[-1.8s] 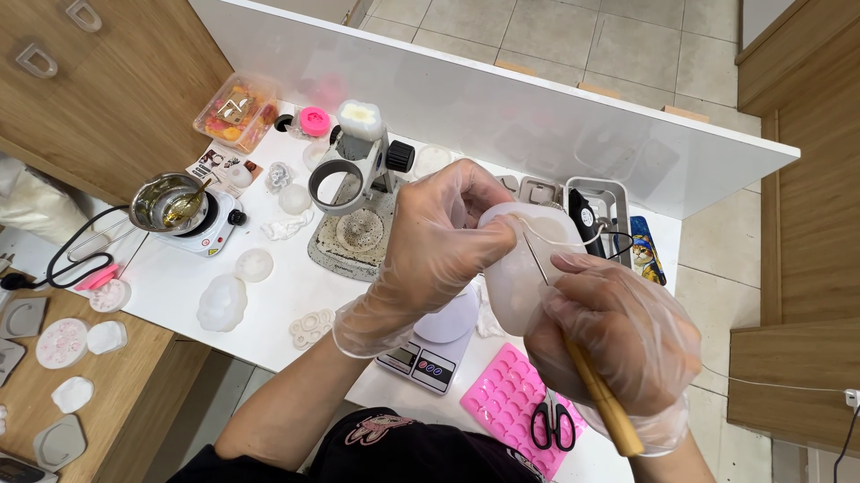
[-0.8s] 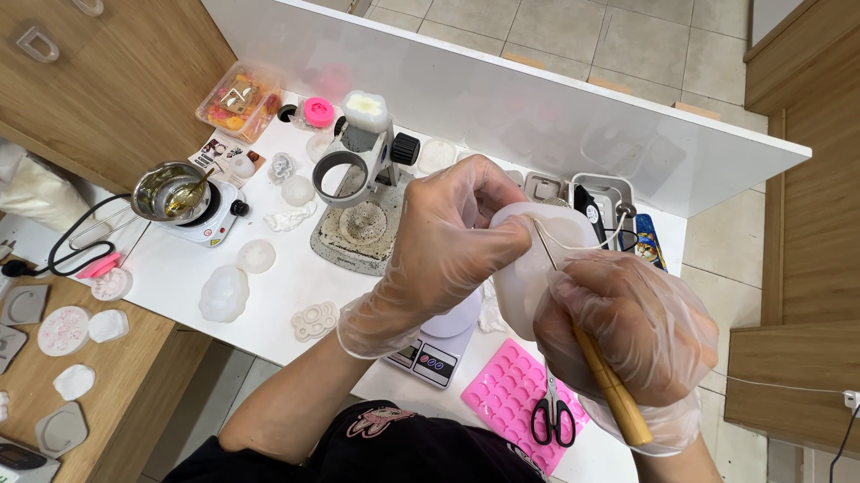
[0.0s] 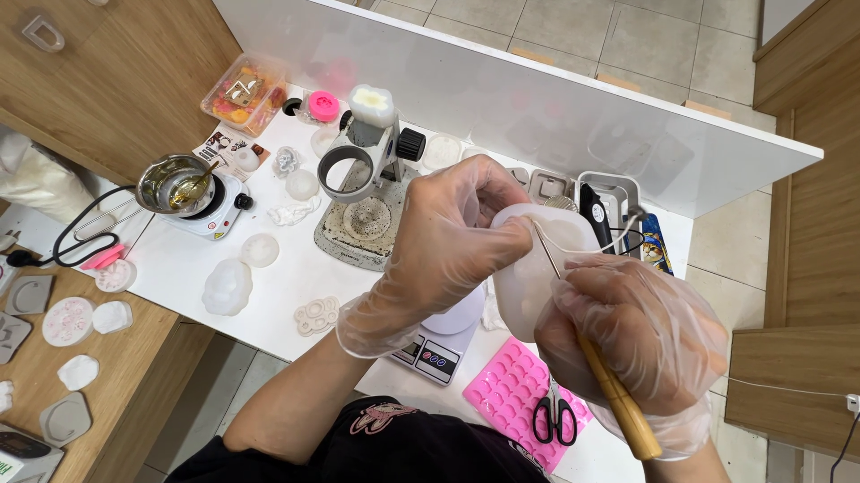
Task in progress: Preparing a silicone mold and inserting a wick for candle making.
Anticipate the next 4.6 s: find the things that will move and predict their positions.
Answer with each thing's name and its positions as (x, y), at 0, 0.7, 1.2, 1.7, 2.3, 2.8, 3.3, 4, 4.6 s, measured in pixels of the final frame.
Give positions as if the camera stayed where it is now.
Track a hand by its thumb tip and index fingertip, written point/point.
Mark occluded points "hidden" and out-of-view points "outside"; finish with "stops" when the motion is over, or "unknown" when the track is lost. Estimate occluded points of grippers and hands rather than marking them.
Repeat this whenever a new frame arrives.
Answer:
translucent white silicone mold: (537, 270) (533, 274) (532, 274) (547, 274) (556, 274) (587, 288) (571, 299) (597, 276) (584, 284)
awl with wooden handle: (597, 360) (599, 364) (610, 366) (621, 266) (653, 276) (685, 292) (705, 311) (752, 357) (665, 382)
white candle wick with metal tab: (593, 251) (588, 253) (588, 253) (573, 237) (592, 209) hidden hidden hidden hidden
left hand: (525, 234)/(525, 216) (524, 241)/(524, 220) (523, 241)/(523, 220) (534, 243)/(536, 226) (531, 216)/(537, 230) (563, 235)/(568, 246) (557, 232)/(563, 253) (575, 211)/(583, 219) (576, 206)/(591, 217)
right hand: (558, 283)/(573, 318) (544, 292)/(569, 321) (557, 293)/(575, 320) (564, 254)/(587, 223) (592, 238)/(595, 224) (638, 267)/(646, 238) (551, 300)/(552, 285) (800, 372)/(692, 287) (634, 333)/(639, 338)

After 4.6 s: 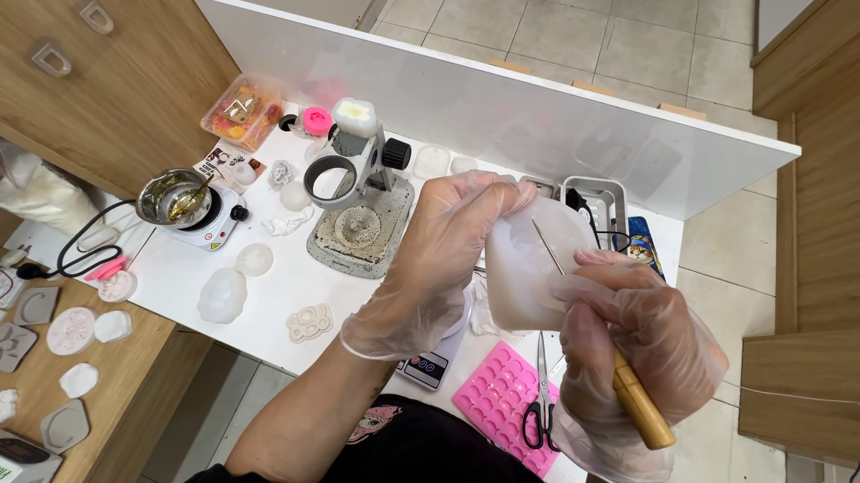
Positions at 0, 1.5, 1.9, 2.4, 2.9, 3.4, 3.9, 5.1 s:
translucent white silicone mold: (535, 266) (553, 251) (562, 268) (546, 249) (539, 237) (538, 239) (540, 232) (532, 211)
awl with wooden handle: (613, 357) (560, 351) (572, 364) (537, 333) (544, 310) (545, 309) (547, 307) (538, 251)
left hand: (521, 191)/(541, 203) (541, 283)/(534, 225) (539, 304)/(538, 242) (556, 292)/(526, 209) (542, 270)/(527, 212) (539, 265)/(513, 233) (546, 257)/(520, 226) (526, 206)/(522, 194)
right hand: (586, 312)/(588, 315) (528, 311)/(520, 287) (535, 325)/(545, 323) (556, 350)/(523, 290) (559, 306)/(571, 274) (559, 310)/(562, 282) (560, 300)/(565, 277) (534, 252)/(534, 223)

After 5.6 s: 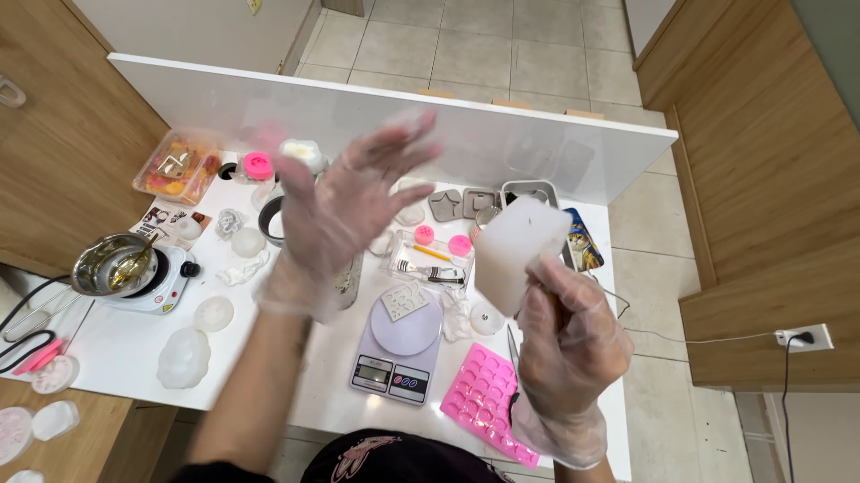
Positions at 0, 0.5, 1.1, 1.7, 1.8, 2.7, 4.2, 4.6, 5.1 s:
translucent white silicone mold: (519, 250) (511, 250) (518, 288) (509, 238) (502, 237) (488, 260) (501, 292) (442, 278) (390, 287)
awl with wooden handle: (536, 284) (541, 293) (556, 311) (544, 282) (536, 282) (509, 286) (550, 239) (576, 255) hidden
left hand: (334, 189)/(415, 145) (430, 248)/(483, 161) (522, 300)/(556, 256) (530, 287)/(488, 204) (510, 269)/(473, 208) (474, 218)/(476, 233) (470, 235)/(484, 244) (434, 235)/(442, 240) (377, 248)/(381, 250)
right hand: (530, 288)/(546, 264) (526, 297)/(536, 278) (537, 306)/(551, 295) (518, 280)/(551, 309) (513, 275)/(528, 264) (503, 289)/(509, 280) (529, 250)/(520, 255) (573, 247)/(565, 244) (494, 331)/(495, 321)

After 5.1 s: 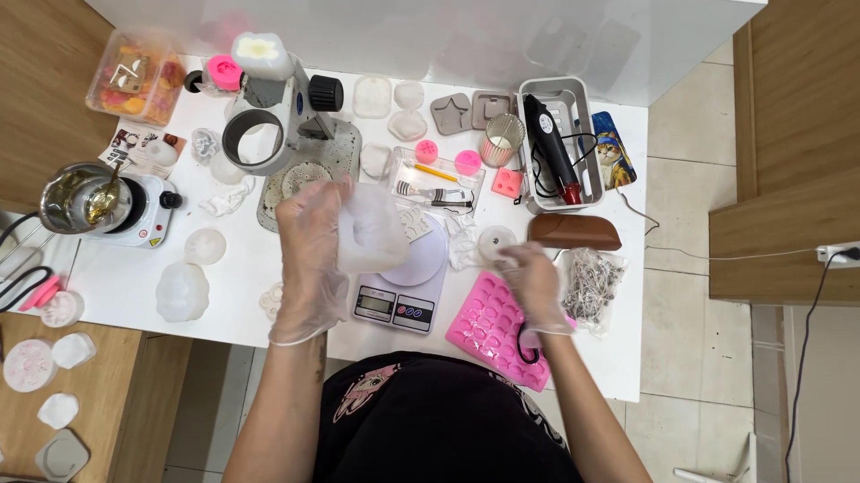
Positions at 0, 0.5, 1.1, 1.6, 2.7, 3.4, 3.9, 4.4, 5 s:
translucent white silicone mold: (368, 228) (390, 231) (481, 207) (485, 219) (500, 237) (474, 259) (465, 273) (469, 271) (465, 265)
awl with wooden handle: hidden hidden (575, 199) (565, 217) (590, 202) (520, 210) (543, 223) (551, 213) (541, 200)
white candle wick with metal tab: hidden hidden (496, 170) (490, 176) hidden (477, 295) (476, 304) (494, 294) (486, 288)
left hand: (347, 183)/(355, 184) (372, 176)/(386, 189) (447, 127)/(460, 185) (459, 140)/(460, 205) (460, 184)/(469, 196) (458, 205)/(459, 211) (435, 218)/(445, 219) (448, 244)/(458, 221) (449, 232)/(457, 221)
right hand: (496, 261)/(497, 251) (468, 242)/(465, 241) (505, 183)/(506, 173) (504, 190)/(509, 188) (496, 188)/(543, 170) (483, 194)/(506, 212) (464, 229)/(475, 219) (488, 227)/(486, 217) (486, 228)/(503, 133)

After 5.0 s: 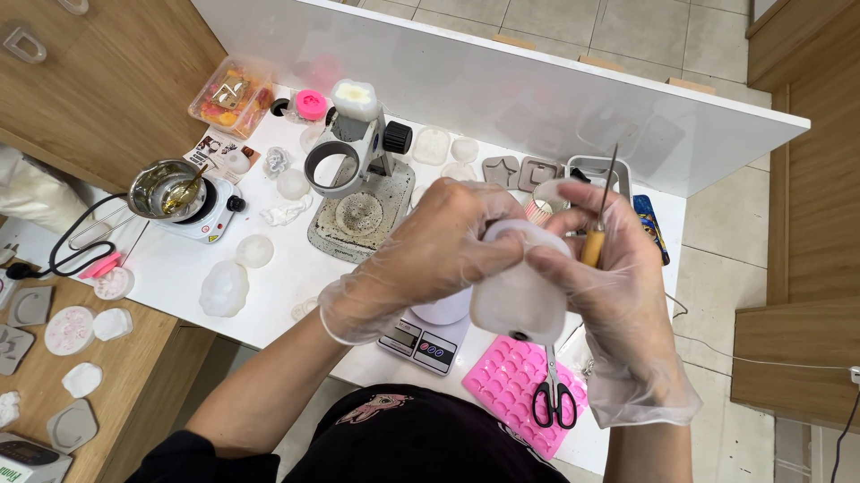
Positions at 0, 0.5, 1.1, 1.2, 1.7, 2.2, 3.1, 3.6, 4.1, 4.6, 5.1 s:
translucent white silicone mold: (521, 283) (532, 280) (537, 302) (537, 304) (533, 313) (532, 317) (530, 317) (531, 311) (517, 304) (515, 314) (519, 311)
awl with wooden handle: (594, 239) (817, 283) (687, 226) (680, 223) (679, 224) (684, 223) (684, 224) (701, 236) (684, 303) (635, 389) (702, 273)
white candle wick with metal tab: (537, 306) (551, 286) (555, 308) (553, 308) (548, 315) (548, 322) (543, 319) (520, 277) (521, 214) (561, 202) (553, 215)
left hand: (519, 248)/(522, 243) (526, 245)/(535, 243) (541, 260)/(530, 271) (539, 262)/(542, 271) (535, 268)/(539, 282) (534, 271)/(532, 287) (532, 272)/(535, 284) (520, 267)/(539, 276) (518, 271)/(535, 260) (531, 267)/(538, 257) (527, 259)/(534, 261)
right hand: (544, 254)/(567, 181) (801, 256)/(771, 202) (629, 242)/(642, 231) (624, 240)/(639, 227) (624, 242)/(642, 230) (630, 240)/(648, 230) (623, 243)/(640, 235) (618, 252)/(644, 250) (580, 272)/(615, 271) (566, 307)/(578, 311) (616, 278)/(661, 279)

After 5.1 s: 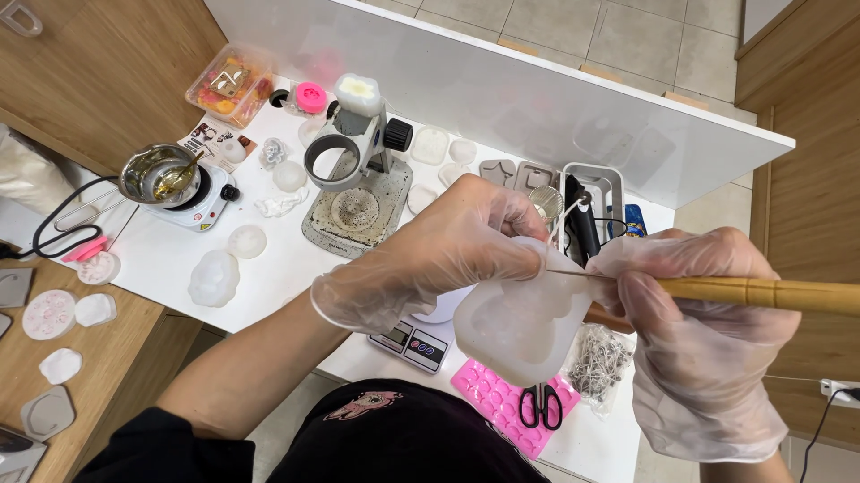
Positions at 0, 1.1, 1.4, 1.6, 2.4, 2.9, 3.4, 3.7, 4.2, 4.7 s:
translucent white silicone mold: (523, 315) (525, 313) (526, 315) (526, 316) (521, 312) (528, 294) (538, 280) (518, 260) (529, 287) (521, 293)
awl with wooden handle: (705, 287) (701, 281) (700, 281) (699, 279) (646, 374) (597, 408) (602, 400) (743, 383) (689, 289) (678, 295)
white candle wick with metal tab: (562, 223) (539, 207) (555, 212) (554, 215) (538, 213) (515, 239) (498, 287) (478, 287) (496, 206) (494, 201)
left hand: (533, 265)/(539, 267) (533, 265)/(547, 265) (539, 260)/(541, 267) (535, 261)/(540, 267) (536, 266)/(530, 258) (562, 302)/(553, 250) (537, 274)/(536, 245) (512, 260)/(515, 222) (516, 251)/(533, 239) (510, 253)/(526, 237)
right hand: (620, 288)/(665, 291) (619, 274)/(661, 282) (631, 277)/(683, 287) (625, 279)/(674, 280) (576, 287)/(586, 291) (557, 338)/(567, 336) (572, 364)/(566, 366) (631, 377)/(623, 359) (599, 286)/(639, 267) (583, 281)/(603, 269)

